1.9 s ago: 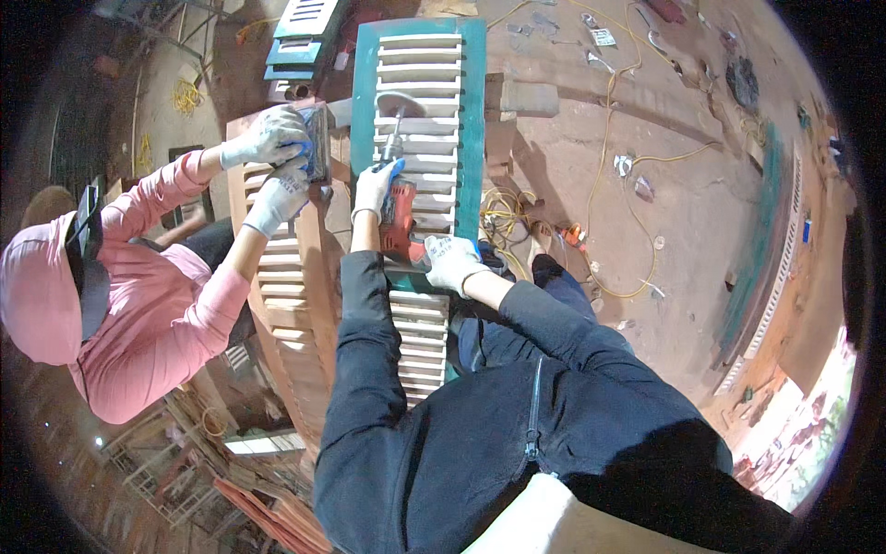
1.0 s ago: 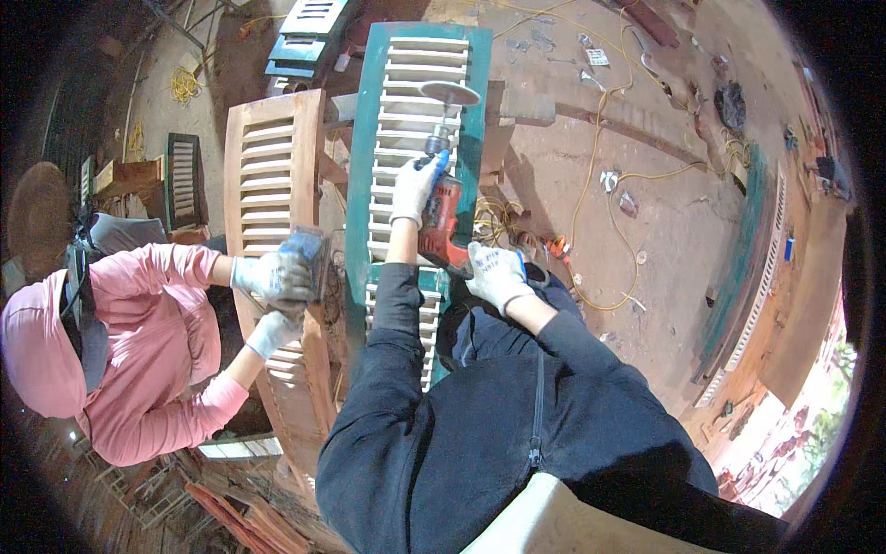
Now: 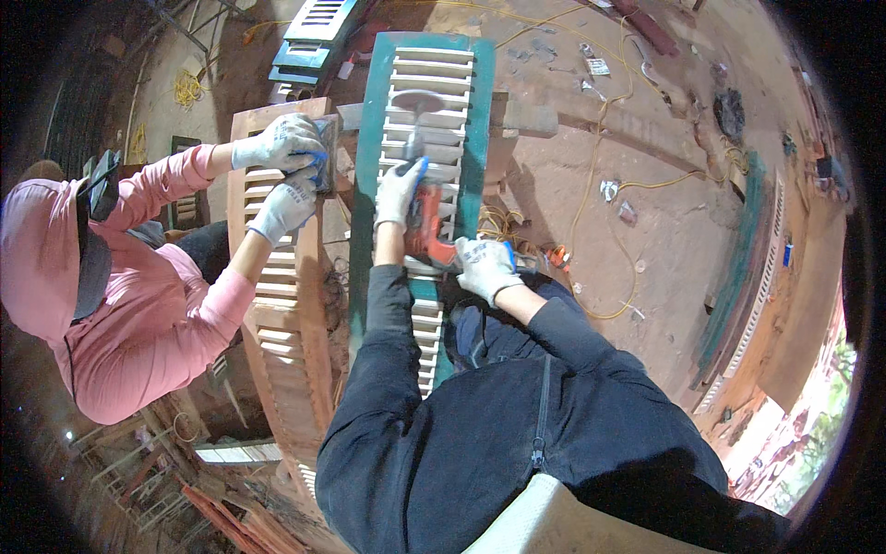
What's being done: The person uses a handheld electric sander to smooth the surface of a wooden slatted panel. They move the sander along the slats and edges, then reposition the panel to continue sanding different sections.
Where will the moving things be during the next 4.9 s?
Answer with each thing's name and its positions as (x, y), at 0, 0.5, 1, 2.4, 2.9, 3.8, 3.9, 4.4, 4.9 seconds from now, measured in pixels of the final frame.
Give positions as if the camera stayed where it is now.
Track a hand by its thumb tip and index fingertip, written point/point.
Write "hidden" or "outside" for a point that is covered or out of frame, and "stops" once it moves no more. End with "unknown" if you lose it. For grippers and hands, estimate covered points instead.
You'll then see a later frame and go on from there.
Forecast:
orange electric drill with sanding disc: (424, 211) (412, 199) (405, 192) (444, 209) (388, 207) (439, 197) (444, 200) (488, 189) (409, 185)
left hand: (422, 163)/(416, 169) (411, 155)/(405, 163) (403, 149)/(400, 158) (443, 165)/(444, 166) (391, 162)/(392, 167) (432, 159)/(428, 169) (435, 160)/(434, 170) (484, 144)/(483, 151) (403, 147)/(404, 148)
right hand: (464, 270)/(465, 255) (438, 258)/(439, 245) (439, 254)/(438, 238) (488, 267)/(488, 247) (414, 267)/(417, 254) (491, 252)/(485, 237) (501, 251)/(494, 236) (522, 255)/(524, 240) (452, 237)/(449, 225)

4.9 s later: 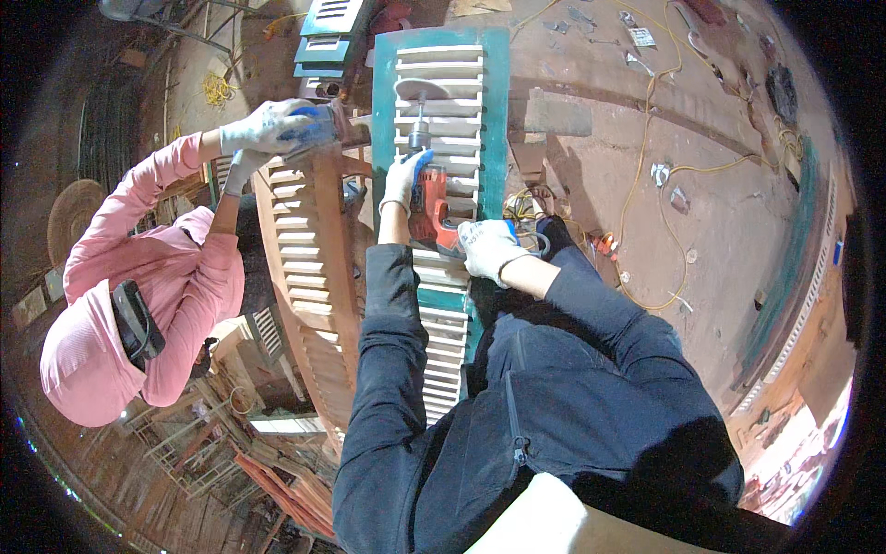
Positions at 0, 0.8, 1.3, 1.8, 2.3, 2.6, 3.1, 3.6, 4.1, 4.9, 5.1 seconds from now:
orange electric drill with sanding disc: (431, 197) (414, 197) (470, 192) (492, 187) (502, 179) (516, 173) (428, 200) (404, 196) (445, 196) (481, 189) (490, 189)
left hand: (423, 154)/(426, 154) (417, 147)/(413, 154) (458, 145)/(453, 160) (476, 139)/(477, 156) (479, 131)/(479, 147) (505, 119)/(495, 129) (433, 149)/(423, 156) (408, 147)/(401, 153) (446, 146)/(439, 150) (468, 143)/(463, 155) (481, 144)/(476, 153)
right hand: (474, 253)/(472, 239) (457, 252)/(456, 238) (530, 243)/(523, 227) (567, 234)/(557, 217) (573, 229)/(564, 212) (562, 243)/(561, 218) (463, 261)/(466, 244) (412, 265)/(433, 241) (474, 263)/(478, 244) (539, 238)/(534, 223) (537, 249)/(537, 233)

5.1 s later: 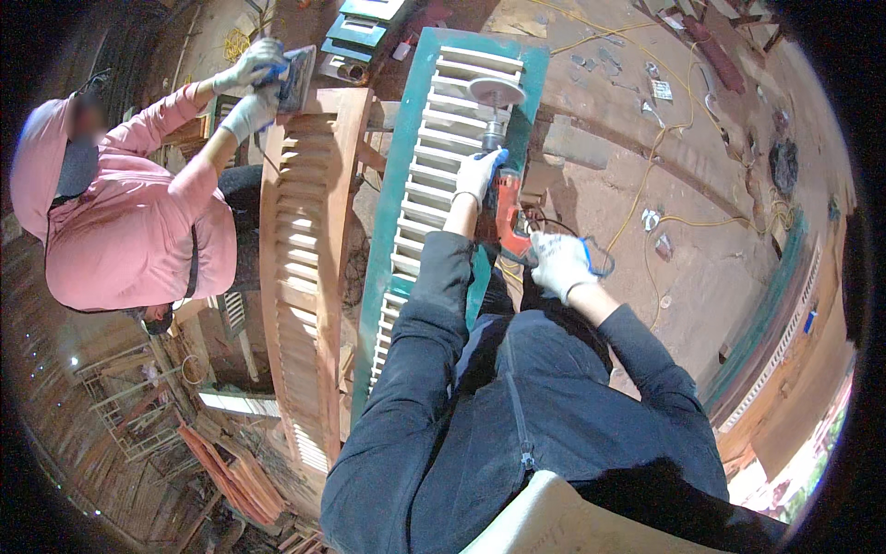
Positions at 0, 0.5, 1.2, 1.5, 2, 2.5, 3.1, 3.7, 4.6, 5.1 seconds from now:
orange electric drill with sanding disc: (504, 198) (441, 174) (449, 211) (480, 280) (460, 189) (445, 168) (444, 180) (453, 180) (517, 184) (465, 178)
left hand: (503, 155)/(495, 162) (450, 135)/(443, 138) (448, 164)/(445, 168) (480, 235)/(478, 237) (467, 146)/(475, 145) (447, 132)/(451, 136) (444, 139)/(450, 142) (453, 134)/(455, 138) (505, 143)/(506, 151) (465, 136)/(461, 146)
right hand: (540, 262)/(541, 248) (478, 242)/(478, 228) (480, 280)/(483, 258) (473, 298)/(476, 283) (449, 187)/(448, 183) (430, 162)/(430, 162) (430, 181)/(434, 183) (436, 189)/(441, 193) (501, 184)/(500, 184) (447, 181)/(453, 192)

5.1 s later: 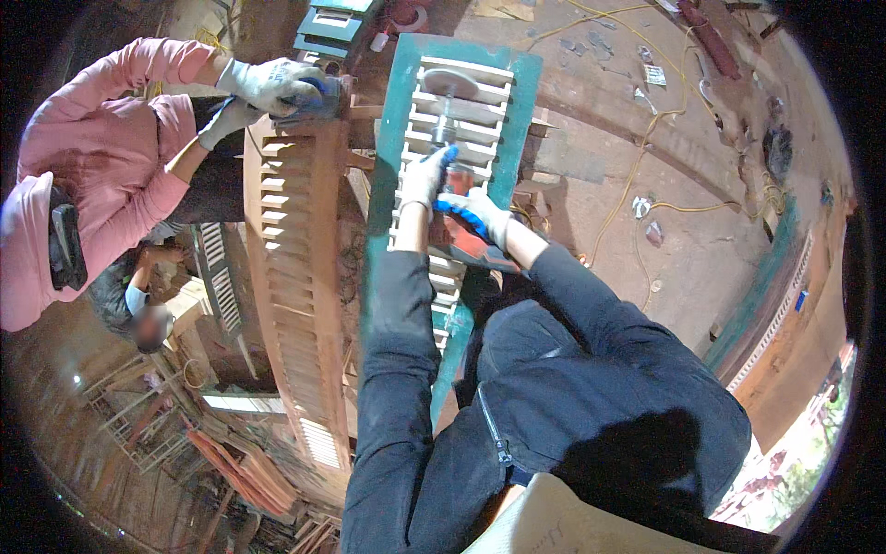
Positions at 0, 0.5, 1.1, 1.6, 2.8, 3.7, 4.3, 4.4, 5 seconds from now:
orange electric drill with sanding disc: (455, 198) (434, 176) (463, 175) (474, 178) (474, 198) (440, 197) (438, 203) (438, 203) (456, 193)
left hand: (454, 154)/(450, 162) (437, 124)/(435, 137) (458, 134)/(446, 145) (464, 129)/(465, 144) (489, 146)/(495, 153) (443, 150)/(454, 155) (445, 157)/(435, 158) (446, 157)/(436, 158) (457, 148)/(450, 153)
right hand: (438, 204)/(444, 212) (423, 179)/(423, 179) (441, 176)/(436, 174) (461, 181)/(458, 182) (473, 192)/(467, 186) (435, 193)/(433, 193) (422, 190)/(426, 199) (422, 188)/(425, 197) (442, 188)/(445, 195)

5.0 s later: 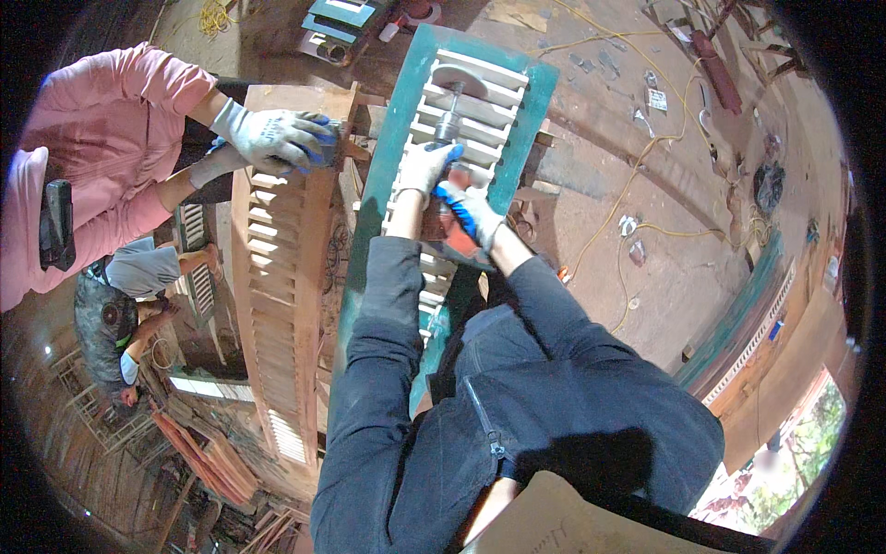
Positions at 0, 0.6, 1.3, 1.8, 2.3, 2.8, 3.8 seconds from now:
orange electric drill with sanding disc: (453, 194) (512, 201) (451, 169) (482, 200) (477, 190) (474, 197) (471, 188)
left hand: (460, 148)/(450, 152) (508, 157)/(495, 165) (462, 127)/(449, 130) (484, 154)/(470, 159) (483, 144)/(463, 154) (481, 143)/(454, 153) (479, 126)/(454, 140)
right hand: (439, 188)/(441, 195) (502, 196)/(495, 198) (439, 165)/(437, 174) (468, 195)/(471, 209) (467, 191)/(461, 199) (470, 181)/(461, 187) (469, 174)/(461, 181)

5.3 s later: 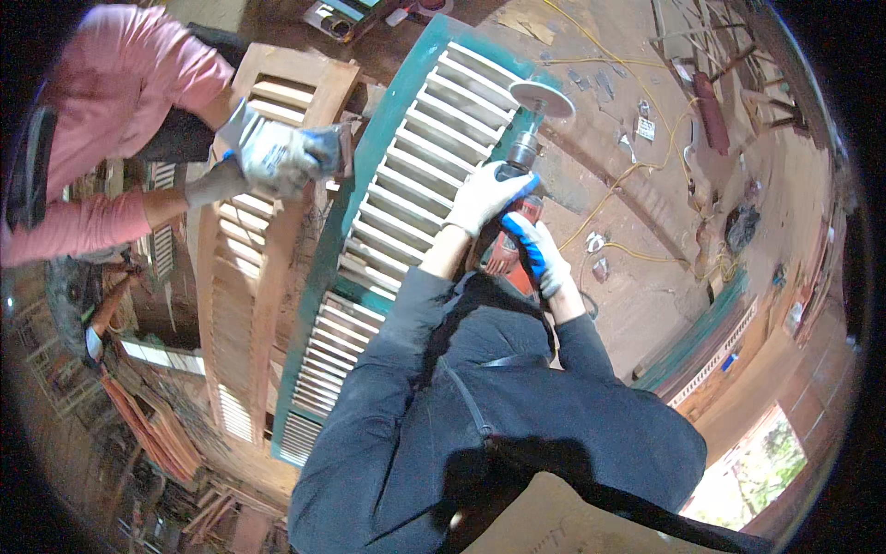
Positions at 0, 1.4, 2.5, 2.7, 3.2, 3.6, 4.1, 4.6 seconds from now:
orange electric drill with sanding disc: (514, 226) (420, 401) (455, 424) (472, 430) (464, 444) (444, 450) (439, 459) (431, 462)
left hand: (531, 183)/(514, 177) (384, 387)/(396, 375) (427, 426)/(440, 418) (444, 436)/(458, 431) (443, 452)/(448, 443) (429, 460)/(426, 448) (422, 466)/(421, 456) (413, 465)/(416, 456)
right hand: (509, 222)/(503, 219) (418, 425)/(408, 373) (524, 297)/(518, 290) (540, 284)/(535, 280) (522, 315)/(520, 317) (507, 342)/(506, 341) (479, 350)/(479, 348) (371, 341)/(369, 345)

